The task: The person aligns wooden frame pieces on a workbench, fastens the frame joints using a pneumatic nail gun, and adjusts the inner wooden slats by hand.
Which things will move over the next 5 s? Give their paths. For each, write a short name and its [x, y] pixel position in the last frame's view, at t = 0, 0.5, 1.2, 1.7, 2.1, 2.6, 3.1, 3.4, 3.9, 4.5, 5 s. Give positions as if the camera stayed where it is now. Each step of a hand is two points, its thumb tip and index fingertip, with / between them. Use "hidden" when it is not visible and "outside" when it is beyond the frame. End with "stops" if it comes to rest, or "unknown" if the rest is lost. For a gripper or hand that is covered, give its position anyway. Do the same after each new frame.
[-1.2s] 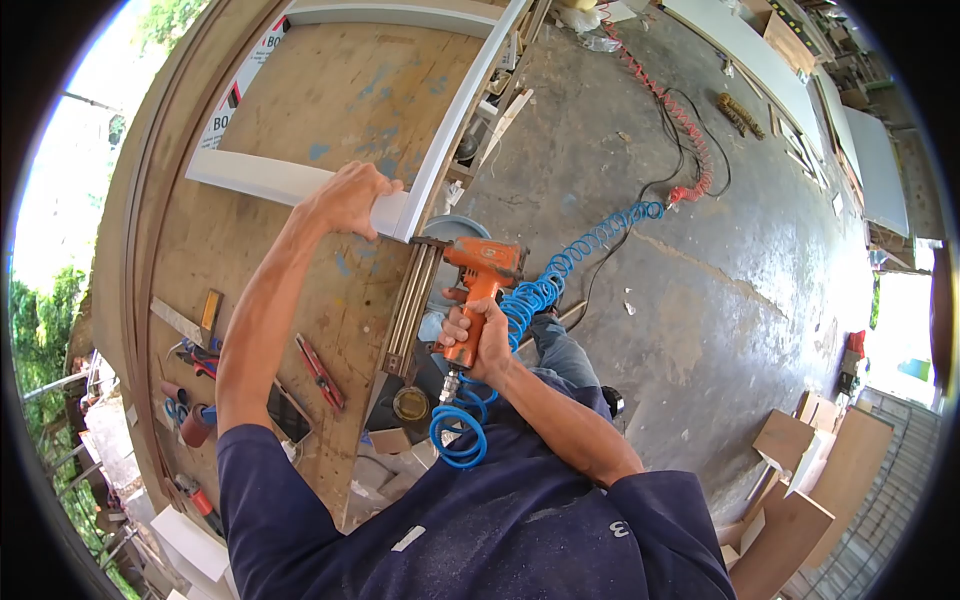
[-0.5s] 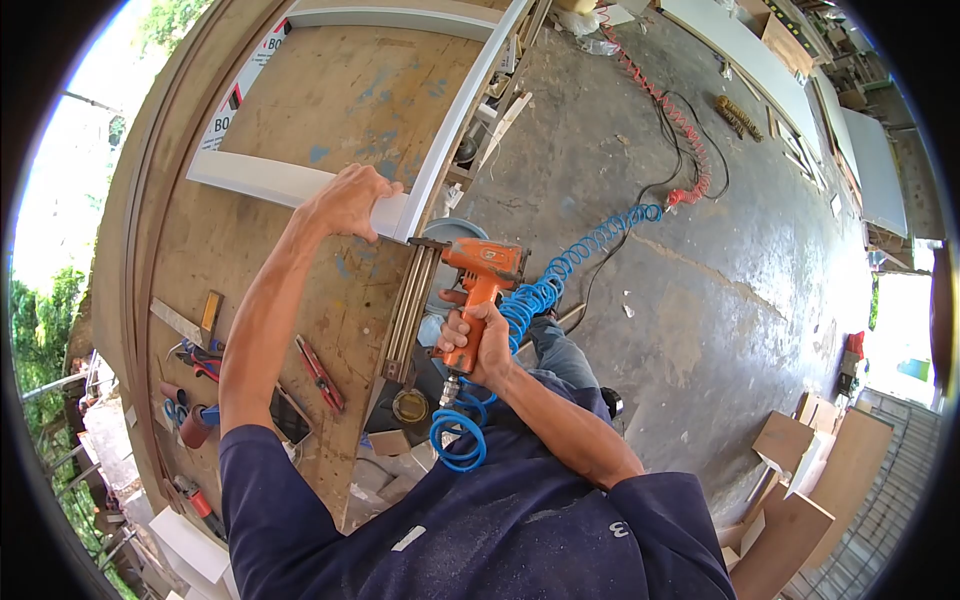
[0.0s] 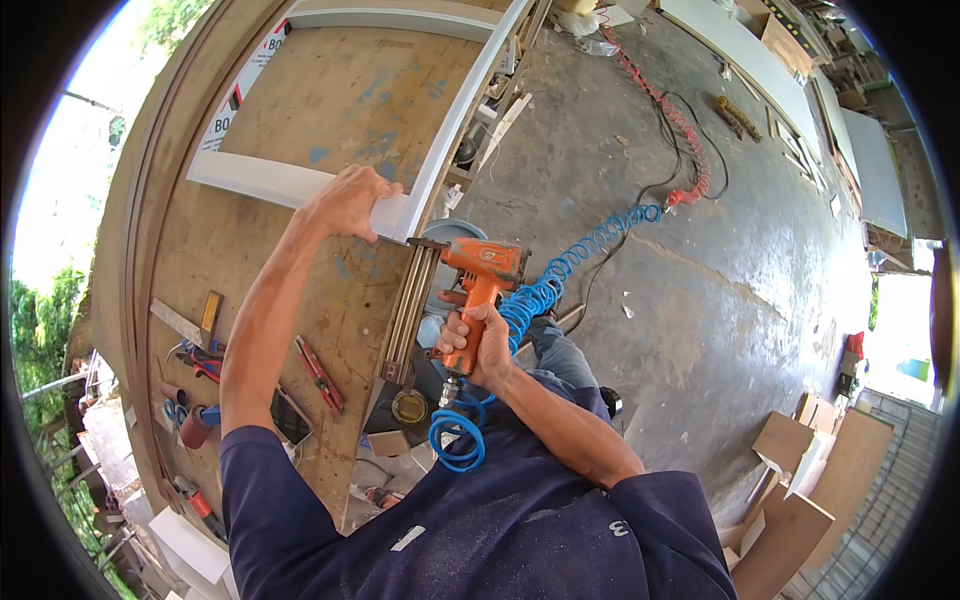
orange pneumatic nail gun: [482, 276] [482, 275] [720, 232] [705, 259] [734, 175] [689, 12] outside outside outside outside outside
blue coiled air hose: [552, 280] [551, 279] [617, 280] [700, 288] [719, 240] [719, 84] outside outside outside outside outside
left hand: [371, 237]/[391, 195] [371, 239]/[391, 196] [442, 191]/[420, 172] [480, 81]/[455, 73] [465, 51]/[445, 53] outside outside outside outside outside [428, 26]/[388, 41]
right hand: [470, 310]/[441, 295] [470, 311]/[443, 296] [704, 254]/[713, 248] [716, 283]/[719, 278] [747, 199]/[746, 194] [701, 28]/[703, 22] outside outside outside outside outside

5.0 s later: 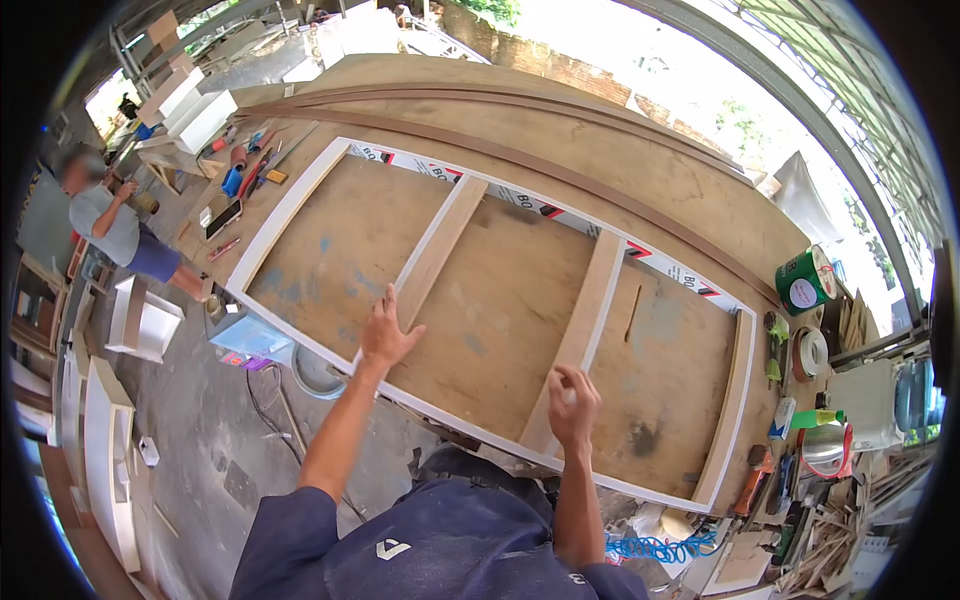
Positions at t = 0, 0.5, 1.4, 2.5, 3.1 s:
left hand: [421, 327]/[388, 287] [415, 326]/[403, 282] [414, 329]/[404, 281] [360, 302]/[376, 292] [369, 384]/[373, 365]
right hand: [555, 377]/[559, 368] [482, 198]/[489, 202] [487, 193]/[489, 200] [410, 327]/[414, 335] [389, 376]/[399, 378]

